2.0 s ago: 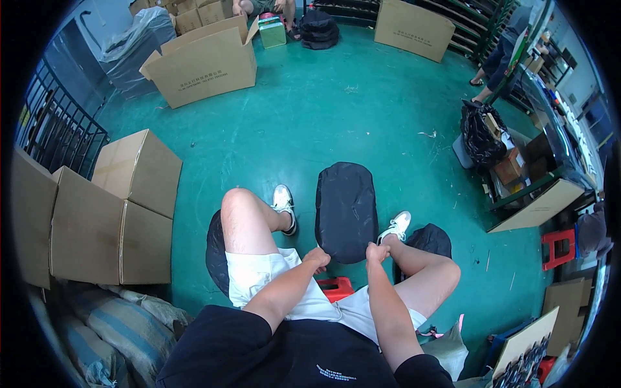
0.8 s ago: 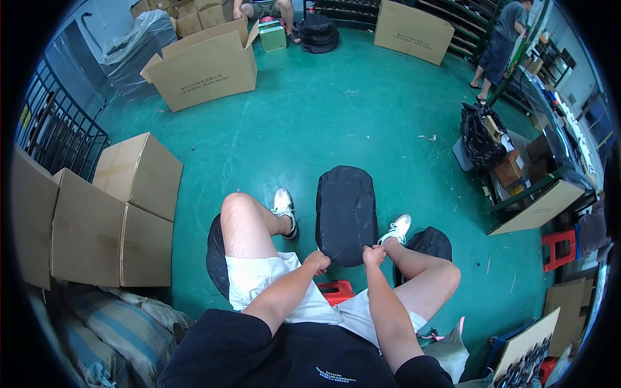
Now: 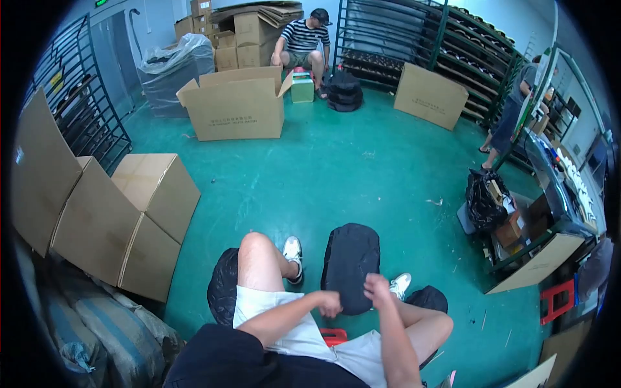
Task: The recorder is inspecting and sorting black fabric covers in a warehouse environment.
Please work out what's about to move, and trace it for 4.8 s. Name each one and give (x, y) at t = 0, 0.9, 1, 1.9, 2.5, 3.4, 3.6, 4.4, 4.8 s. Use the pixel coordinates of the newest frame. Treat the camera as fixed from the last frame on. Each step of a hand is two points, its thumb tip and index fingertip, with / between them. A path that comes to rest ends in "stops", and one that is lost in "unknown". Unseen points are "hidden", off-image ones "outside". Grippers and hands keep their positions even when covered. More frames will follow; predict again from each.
black fabric cover: (223, 284) (223, 284) (223, 284) (223, 284) (223, 284) (241, 283) (244, 283) (221, 240) (251, 170)
left hand: (340, 313)/(336, 315) (331, 175)/(345, 173) (344, 204)/(349, 207) (250, 282)/(251, 287) (261, 261)/(252, 258) (254, 313)/(228, 309) (248, 311)/(236, 307) (200, 238)/(201, 245) (238, 148)/(246, 152)
right hand: (368, 277)/(368, 276) (416, 198)/(405, 195) (386, 224)/(383, 228) (403, 298)/(403, 308) (378, 280)/(375, 280) (461, 307)/(457, 310) (464, 309)/(459, 312) (440, 286)/(440, 290) (413, 257)/(413, 255)

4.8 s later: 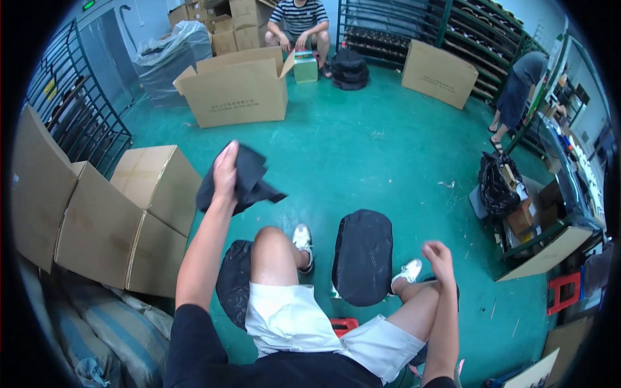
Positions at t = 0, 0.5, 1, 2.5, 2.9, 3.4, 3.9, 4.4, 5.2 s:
black fabric cover: (244, 178) (412, 150) (403, 166) (415, 168) (417, 178) (418, 174) (423, 198) (418, 187) (404, 166)
left hand: (233, 142)/(243, 146) (359, 161)/(365, 167) (388, 180)/(391, 185) (371, 181)/(365, 180) (393, 198)/(390, 181) (393, 192)/(390, 189) (404, 249)/(409, 256) (398, 204)/(404, 202) (374, 157)/(372, 155)
right hand: (425, 248)/(425, 246) (387, 198)/(378, 212) (397, 197)/(394, 200) (435, 192)/(426, 188) (431, 197)/(428, 190) (424, 194)/(424, 188) (443, 199)/(437, 192) (445, 191)/(435, 191) (424, 172)/(419, 168)

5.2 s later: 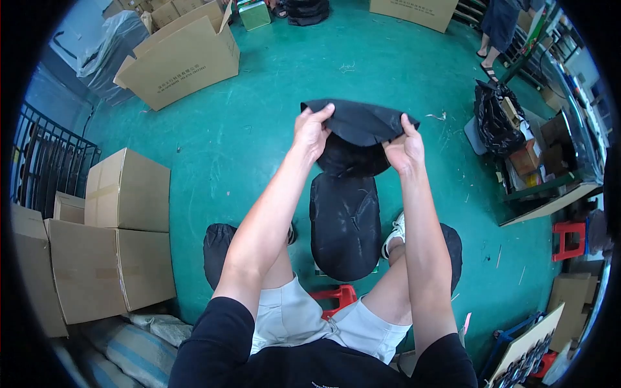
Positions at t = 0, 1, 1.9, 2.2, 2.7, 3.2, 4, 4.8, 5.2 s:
black fabric cover: (357, 134) (343, 197) (349, 212) (355, 213) (348, 215) (345, 213) (336, 214) (344, 213) (345, 213)
left hand: (332, 104)/(329, 101) (321, 226)/(322, 230) (334, 253)/(328, 256) (343, 253)/(337, 257) (346, 242)/(337, 248) (328, 247)/(323, 252) (319, 254)/(311, 257) (327, 251)/(320, 253) (328, 253)/(320, 254)
right hand: (405, 114)/(398, 109) (378, 215)/(376, 219) (374, 249)/(375, 250) (383, 250)/(384, 252) (381, 250)/(380, 250) (371, 250)/(373, 253) (366, 256)/(369, 257) (369, 250)/(378, 252) (372, 250)/(378, 253)

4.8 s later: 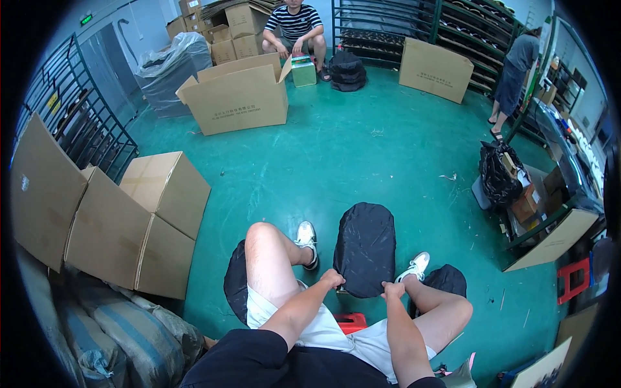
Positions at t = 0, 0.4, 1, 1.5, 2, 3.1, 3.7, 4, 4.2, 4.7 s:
left hand: (346, 280)/(338, 283) (346, 281)/(339, 283) (347, 280)/(340, 283) (346, 281)/(340, 284) (347, 282)/(340, 283) (243, 278)/(237, 278) (265, 280)/(257, 285) (255, 266)/(249, 276) (263, 275)/(268, 279) (257, 268)/(256, 272)
right hand: (383, 282)/(391, 286) (385, 285)/(390, 288) (386, 285)/(394, 286) (388, 284)/(390, 286) (388, 285)/(393, 287) (424, 284)/(430, 287) (386, 289)/(396, 282) (401, 282)/(412, 279) (452, 295)/(462, 298) (453, 294)/(463, 296)

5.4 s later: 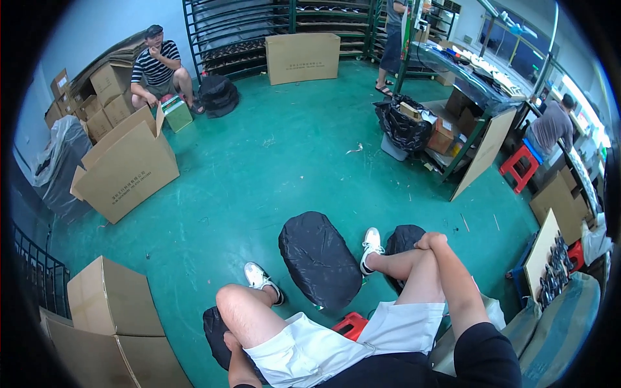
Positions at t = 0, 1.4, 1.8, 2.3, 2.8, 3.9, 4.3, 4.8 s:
black fabric cover: (217, 336) (227, 340) (229, 340) (233, 344) (196, 273) (322, 161) (321, 169) (306, 187)
left hand: (235, 328)/(234, 333) (238, 327)/(238, 327) (239, 326)/(239, 327) (228, 327)/(230, 330) (181, 271)/(181, 261) (321, 193)/(307, 189) (323, 234)/(309, 201) (303, 218)/(298, 211)
right hand: (414, 245)/(424, 241) (416, 242)/(428, 235) (421, 243)/(432, 236) (411, 243)/(423, 235) (367, 252)/(368, 243) (317, 175)/(309, 183) (337, 176)/(320, 185) (314, 203)/(315, 204)

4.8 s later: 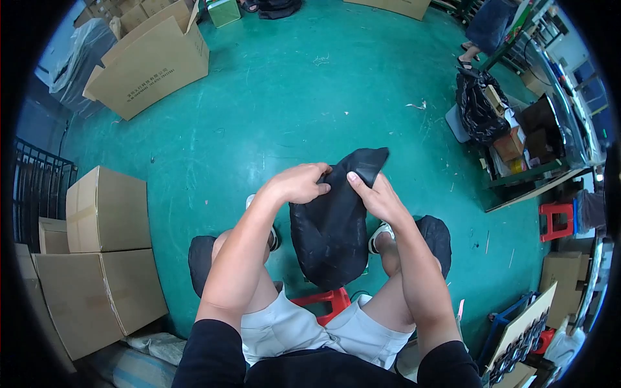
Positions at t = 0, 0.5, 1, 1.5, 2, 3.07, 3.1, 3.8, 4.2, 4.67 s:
black fabric cover: (344, 189) (355, 171) (323, 152) (349, 145) (365, 149) (364, 153) (359, 148) (357, 151) (345, 147) (326, 170)
left hand: (329, 185)/(327, 170) (321, 128)/(334, 128) (310, 136)/(324, 121) (309, 126)/(311, 118) (296, 123)/(313, 112) (313, 121)/(327, 114) (310, 118)/(323, 108) (328, 135)/(334, 131) (317, 118)/(322, 117) (301, 149)/(303, 154)
right hand: (349, 176)/(351, 172) (415, 207)/(385, 164) (380, 190)/(358, 152) (416, 139)/(401, 133) (435, 141)/(415, 130) (434, 140)/(418, 128) (433, 140)/(417, 128) (401, 144)/(393, 137) (390, 130)/(385, 125) (363, 163)/(360, 161)

